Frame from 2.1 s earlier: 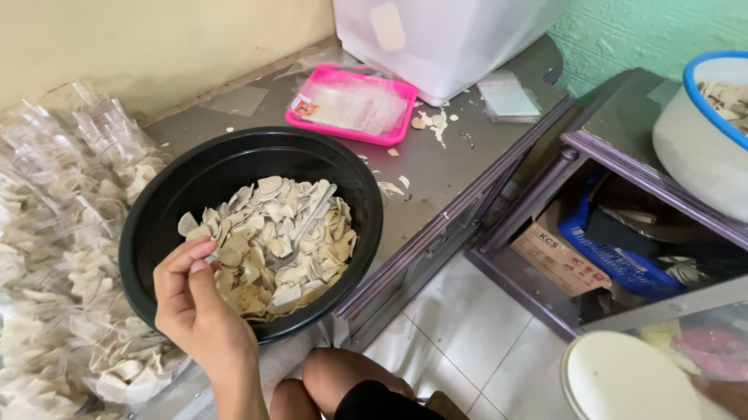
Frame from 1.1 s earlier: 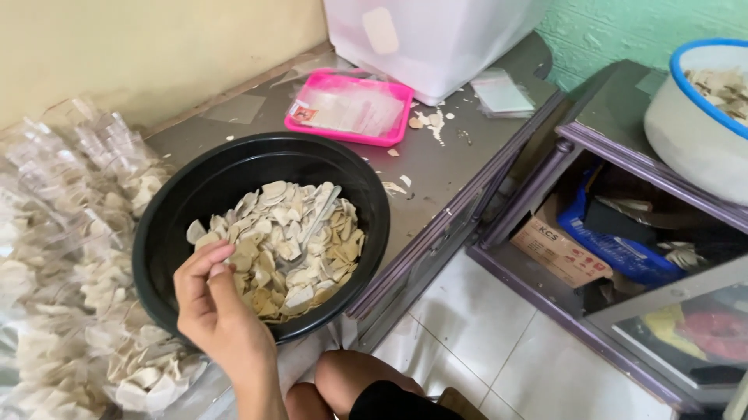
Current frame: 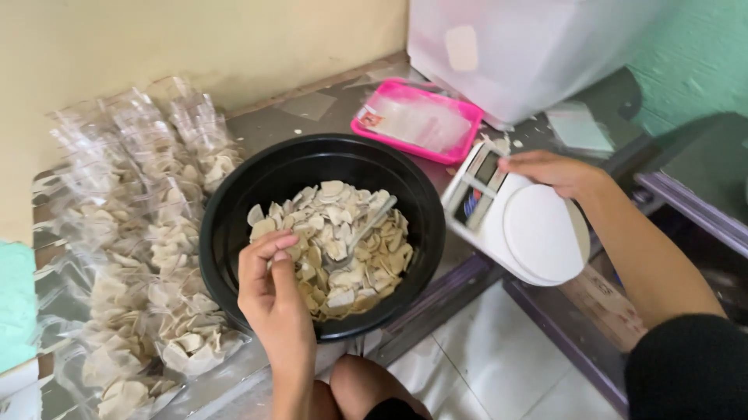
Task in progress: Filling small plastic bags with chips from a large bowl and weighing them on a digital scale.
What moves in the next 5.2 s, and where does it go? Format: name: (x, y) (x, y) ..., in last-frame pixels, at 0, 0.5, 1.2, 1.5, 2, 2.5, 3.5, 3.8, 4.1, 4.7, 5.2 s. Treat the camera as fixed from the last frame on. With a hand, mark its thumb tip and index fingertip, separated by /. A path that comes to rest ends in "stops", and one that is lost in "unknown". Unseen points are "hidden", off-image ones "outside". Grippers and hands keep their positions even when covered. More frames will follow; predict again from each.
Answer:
white digital kitchen scale: (517, 217) (486, 221) (469, 224) (469, 215) (466, 215) (460, 214) (448, 206) (448, 205) (447, 204) (454, 205) (455, 205)
left hand: (276, 252)/(296, 243) (275, 249)/(293, 239) (432, 314)/(440, 283) (471, 290)/(489, 251) (458, 270)/(478, 241) (493, 272)/(498, 240) (418, 315)/(424, 294) stops
right hand: (500, 168)/(495, 176) (440, 207)/(430, 208) (417, 213)/(408, 208) (419, 210)/(409, 204) (441, 187)/(421, 170) (473, 179)/(477, 166) (461, 231)/(477, 192) (461, 231)/(476, 193) (461, 231)/(474, 192) (483, 208)/(473, 193) (494, 153)/(491, 150)

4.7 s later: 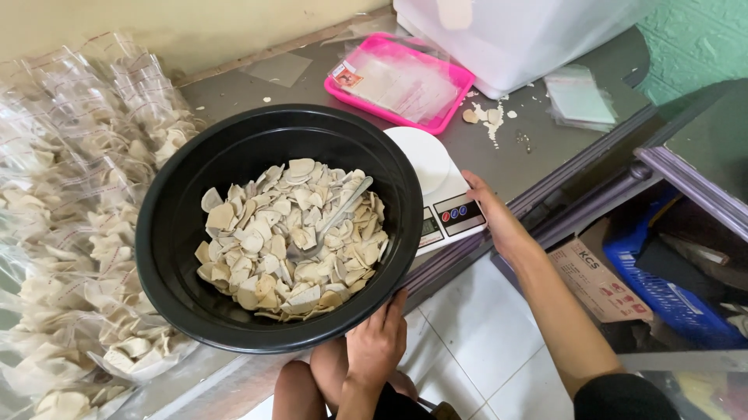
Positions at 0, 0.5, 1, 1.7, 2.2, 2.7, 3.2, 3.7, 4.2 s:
large black bowl of chips: (279, 228) (286, 225) (291, 236) (293, 237) (279, 231) stops
small clear plastic bag: hidden hidden (404, 83) (416, 80) (369, 67) (273, 188) (272, 200) (274, 222) (239, 199)
left hand: (395, 311)/(403, 289) (397, 312)/(403, 288) (394, 308)/(399, 286) (397, 312)/(401, 289) (371, 339)/(361, 311) (217, 213)/(241, 193) (265, 184)/(272, 184) (261, 219)/(260, 235) (239, 240)/(222, 215)
right hand: (468, 193)/(458, 173) (484, 127)/(481, 123) (432, 106)/(445, 122) (470, 51)/(470, 59) (434, 24)/(437, 27) (305, 159)/(307, 157) (275, 220)/(279, 198) (272, 247)/(264, 201) (296, 261)/(280, 243)

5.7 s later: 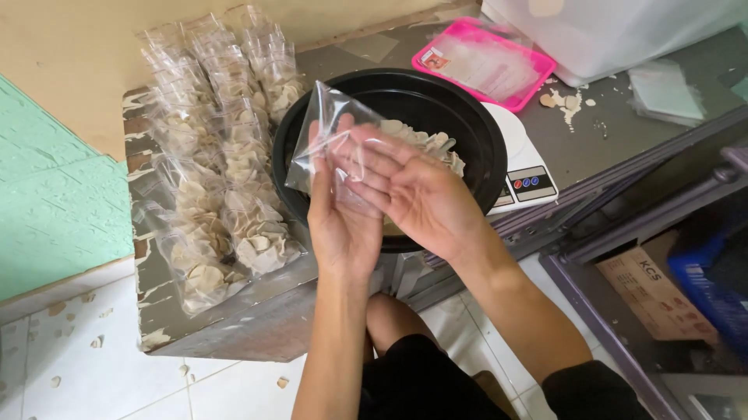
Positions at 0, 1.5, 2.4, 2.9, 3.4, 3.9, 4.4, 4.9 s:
small clear plastic bag: (335, 146) (344, 154) (315, 163) (305, 160) stops
metal spoon: hidden hidden hidden (413, 163) (395, 169) (382, 165) (404, 146) (425, 128)
left hand: (325, 162)/(325, 122) (310, 155)/(313, 109) (285, 145)/(275, 121) (267, 144)/(268, 125) (263, 145)/(264, 126) stops
right hand: (379, 176)/(346, 124) (387, 170)/(352, 137) (417, 130)/(385, 124) (418, 163)/(414, 155) (416, 160)/(409, 157) (390, 142)/(401, 152) (375, 173)/(387, 180) (365, 171)/(388, 166)

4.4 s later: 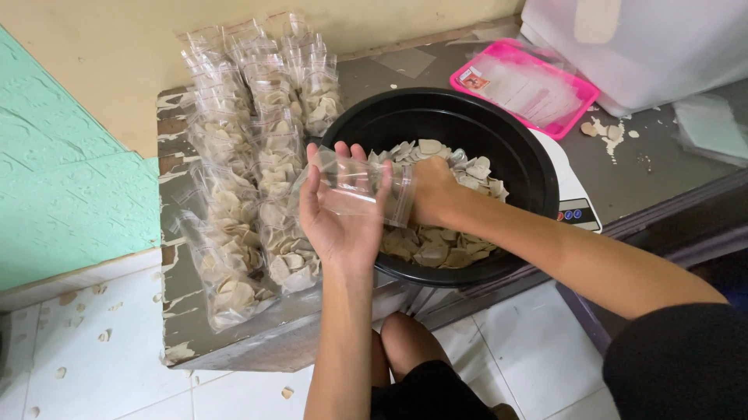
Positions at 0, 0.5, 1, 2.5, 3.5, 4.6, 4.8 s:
small clear plastic bag: (354, 187) (353, 188) (360, 184) (356, 183) (355, 182) (389, 192) (384, 187)
metal spoon: (444, 170) (466, 153) (493, 142) (447, 143) (447, 138) (462, 133) (422, 177)
left hand: (315, 167)/(313, 144) (314, 170)/(312, 147) (331, 169)/(310, 149) (320, 169)/(312, 154) (318, 169)/(312, 150) (333, 183)/(363, 155) (324, 191)/(338, 162)
right hand: (413, 196)/(424, 204) (403, 193)/(427, 190) (428, 179)/(487, 174) (438, 151)/(449, 136) (441, 142)/(452, 142) (473, 125)/(479, 133) (461, 183)/(441, 184)

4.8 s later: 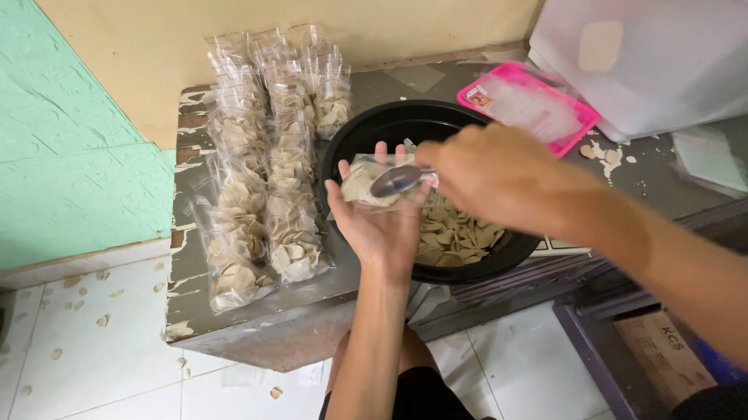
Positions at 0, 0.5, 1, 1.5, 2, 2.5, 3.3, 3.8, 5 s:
small clear plastic bag: (386, 183) (378, 175) (373, 169) (369, 169) (368, 172) (368, 169) (387, 179) (383, 178) (361, 174)
metal spoon: (421, 175) (428, 159) (474, 132) (439, 156) (439, 149) (481, 123) (458, 136) (419, 160) (457, 119)
left hand: (330, 182)/(345, 158) (327, 176)/(333, 154) (321, 168)/(335, 149) (319, 161)/(336, 145) (319, 163)/(334, 144) (320, 164)/(334, 148) (344, 178)/(359, 155) (341, 175)/(349, 157) (310, 173)/(333, 146)
right hand: (455, 182)/(437, 183) (458, 171)/(436, 162) (480, 137)/(482, 139) (428, 158)/(441, 163) (413, 154)/(438, 160) (455, 132)/(491, 143) (498, 133)/(486, 143) (460, 177)/(434, 163) (506, 134)/(459, 119)

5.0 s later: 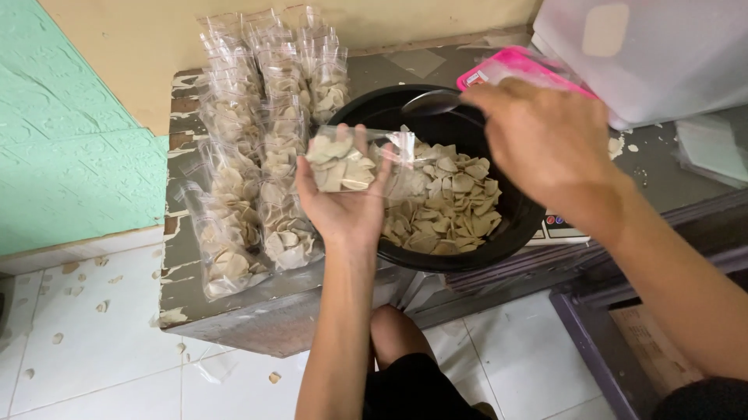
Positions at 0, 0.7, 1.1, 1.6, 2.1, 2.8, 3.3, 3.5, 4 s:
small clear plastic bag: (356, 161) (361, 163) (362, 164) (363, 159) (386, 166) (390, 164) (392, 163) (391, 165) (378, 156)
metal spoon: (456, 103) (461, 145) (464, 162) (487, 139) (444, 149) (438, 145) (419, 155) (424, 151) (455, 204)
left hand: (304, 159)/(328, 132) (308, 156)/(326, 135) (306, 156)/(326, 135) (312, 156)/(328, 137) (345, 157)/(356, 144) (351, 159)/(378, 137) (357, 155)/(385, 135) (348, 160)/(376, 134) (333, 152)/(362, 132)
right hand: (507, 119)/(457, 103) (398, 207)/(435, 204) (405, 199)/(433, 191) (462, 145)/(500, 166) (409, 166)/(468, 168) (443, 143)/(466, 149) (448, 152)/(454, 154) (458, 139)/(465, 146) (478, 207)/(481, 208)

